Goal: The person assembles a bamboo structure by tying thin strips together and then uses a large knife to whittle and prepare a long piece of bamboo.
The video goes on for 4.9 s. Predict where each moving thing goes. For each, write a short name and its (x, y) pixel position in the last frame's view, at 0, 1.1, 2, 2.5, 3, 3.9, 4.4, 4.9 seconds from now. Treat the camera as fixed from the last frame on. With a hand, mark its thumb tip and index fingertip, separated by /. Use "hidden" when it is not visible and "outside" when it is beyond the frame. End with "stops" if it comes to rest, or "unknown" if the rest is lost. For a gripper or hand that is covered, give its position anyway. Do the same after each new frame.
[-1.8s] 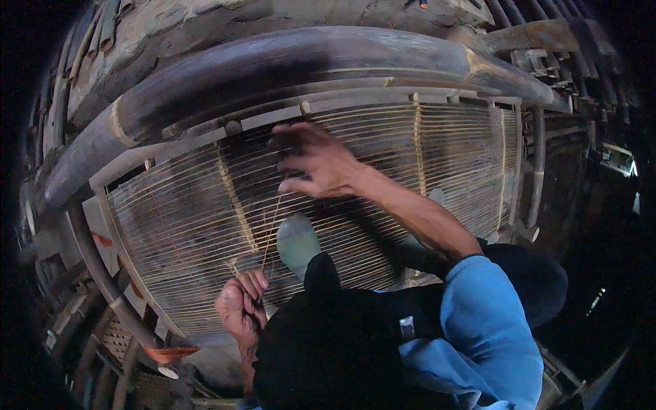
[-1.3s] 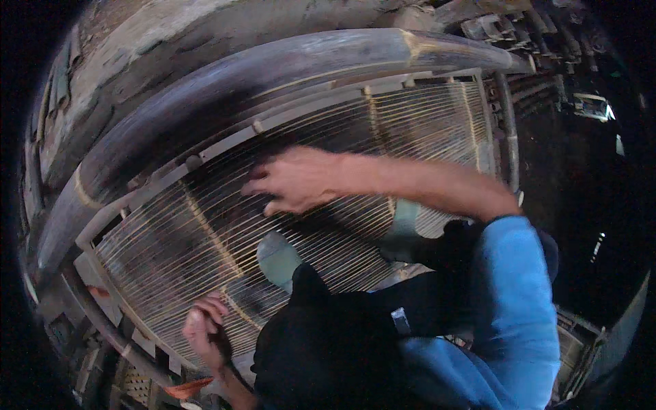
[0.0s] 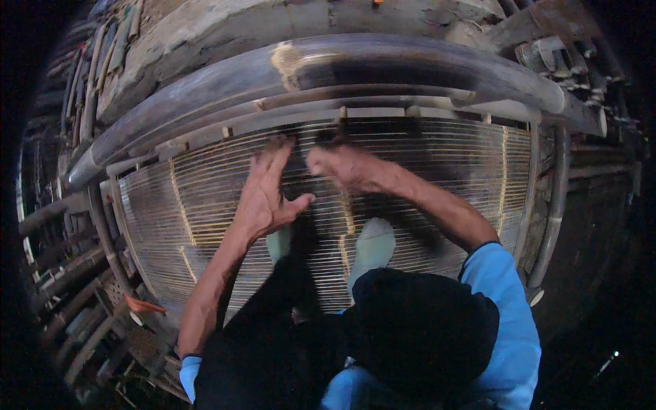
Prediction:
thin binding strip: hidden (344, 133) (363, 149) (305, 202) (303, 206) hidden hidden hidden
left hand: (301, 187)/(288, 152) (341, 115)/(337, 118) (353, 179)/(352, 177) (294, 207)/(295, 212) (292, 213)/(281, 233) (228, 187)/(222, 174) (352, 207)/(359, 179) (466, 179)/(480, 155)
right hand: (317, 171)/(317, 164) (349, 116)/(346, 114) (378, 145)/(375, 141) (312, 200)/(316, 182) (309, 208)/(322, 201) (486, 119)/(495, 125) (488, 147)/(498, 142) (489, 155)/(486, 156)

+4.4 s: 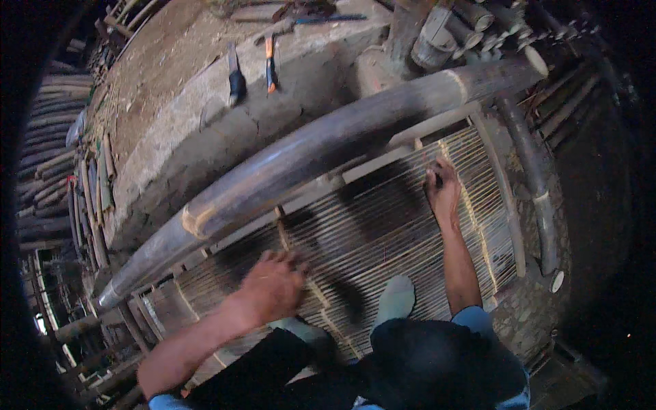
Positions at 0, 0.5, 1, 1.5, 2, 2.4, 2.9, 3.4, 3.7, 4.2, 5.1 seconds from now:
thin binding strip: hidden (428, 189) (451, 214) (404, 168) (400, 154) (413, 155) (410, 153) (437, 165) (432, 166) (421, 169) (428, 186)
left hand: (298, 297)/(299, 270) (406, 223)/(410, 193) (436, 212)/(433, 206) (363, 171)/(359, 172) (393, 150)/(388, 156) (412, 147)/(413, 153) (408, 159)/(406, 155) (424, 156)/(413, 132) (418, 166)/(415, 135) (413, 176)/(407, 148) (396, 162)/(390, 157)
right hand: (430, 170)/(438, 159) (435, 177)/(434, 178) (465, 221)/(461, 221) (446, 138)/(444, 138) (411, 137)/(408, 135) (409, 146)/(401, 134) (422, 146)/(425, 143) (446, 172)/(449, 162) (439, 176)/(440, 163) (430, 182)/(430, 160) (454, 214)/(459, 194)

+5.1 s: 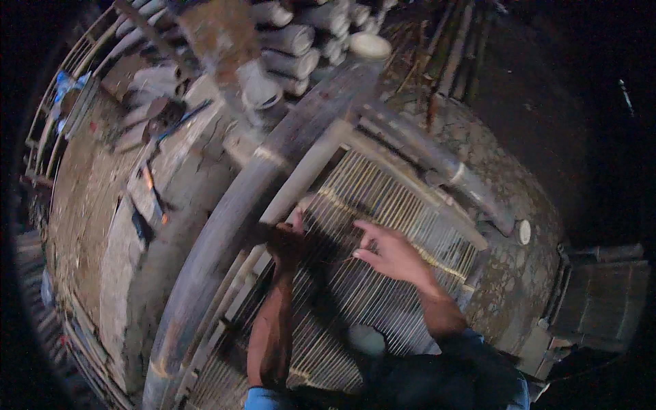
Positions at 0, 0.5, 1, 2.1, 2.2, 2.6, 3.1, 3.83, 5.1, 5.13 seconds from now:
thin binding strip: (333, 238) (346, 239) (388, 263) (335, 262) (329, 280) (335, 357) (348, 288) hidden hidden hidden
left hand: (300, 225)/(293, 223) (291, 207)/(282, 199) (283, 218)/(280, 206) (336, 289)/(334, 278) (341, 342)/(339, 333) outside (234, 346)/(191, 292) (193, 305)/(169, 274) outside outside
right hand: (361, 260)/(360, 236) (381, 247)/(380, 250) (486, 323)/(480, 312) (383, 268)/(375, 241) (355, 276)/(347, 247) (340, 348)/(334, 327) (353, 352)/(361, 341) (478, 382)/(481, 359) (498, 325)/(494, 323) (499, 333)/(495, 331)

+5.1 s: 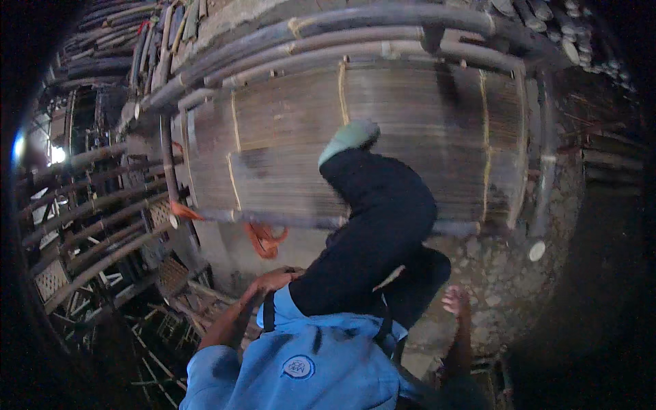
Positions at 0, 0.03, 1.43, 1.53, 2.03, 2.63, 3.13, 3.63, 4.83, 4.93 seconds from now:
left hand: (305, 273)/(303, 268) (305, 287)/(304, 281) (306, 327)/(308, 322) (307, 328)/(311, 323) (303, 337)/(305, 335) (294, 315)/(294, 311) (287, 326)/(289, 323) (288, 309)/(291, 306) (247, 263)/(248, 260) (250, 260)/(252, 257)
right hand: (453, 290)/(452, 287) (447, 296)/(445, 293) (412, 362)/(414, 354) (413, 359)/(415, 351) (416, 346)/(416, 337) (408, 335)/(410, 328) (409, 368)/(409, 348) (401, 363)/(406, 348) (316, 373)/(320, 360) (313, 369)/(319, 360)

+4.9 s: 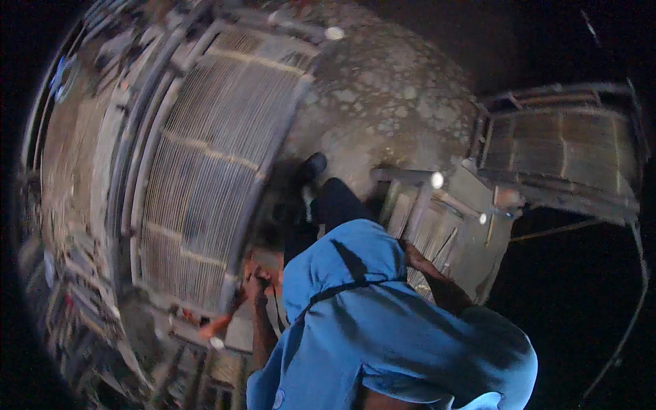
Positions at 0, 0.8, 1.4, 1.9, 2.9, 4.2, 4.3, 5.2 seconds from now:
long split bamboo slat: (556, 230) (556, 230) (556, 230) (556, 230) (556, 230) (579, 219) (577, 214) (574, 233)
left hand: (258, 272)/(258, 271) (273, 135)/(273, 134) (294, 89)/(291, 90) (351, 46)/(352, 49) (474, 130)/(473, 130) (508, 192)/(504, 188) (502, 199)/(499, 194) (494, 254)/(491, 253)
right hand: (389, 253)/(385, 247) (410, 188)/(399, 179) (406, 152)/(405, 153) (394, 178)/(389, 180) (497, 211)/(493, 211) (559, 221)/(561, 225) (560, 219)/(560, 221) (552, 234)/(550, 232)

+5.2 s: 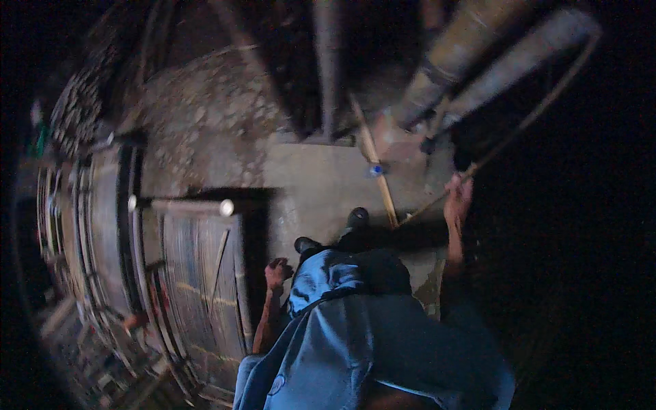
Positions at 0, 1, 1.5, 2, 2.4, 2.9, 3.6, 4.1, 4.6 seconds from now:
long split bamboo slat: (507, 138) (217, 132) (211, 108) (169, 99) (122, 94) (87, 94) (77, 161) (80, 187) (81, 184)
left hand: (276, 265)/(278, 264) (253, 268)/(254, 271) (224, 237)/(228, 238) (176, 215)/(180, 215) (140, 220)/(142, 219) (123, 201)/(125, 201) (105, 239)/(107, 238) (91, 248)/(94, 249) (86, 250)/(88, 252)
right hand: (444, 178)/(445, 174) (287, 187)/(298, 181) (266, 147)/(275, 140) (197, 121)/(203, 115) (139, 114)/(148, 108) (94, 113)/(97, 109) (78, 169)/(83, 160) (87, 186)/(91, 178) (89, 194)/(93, 183)

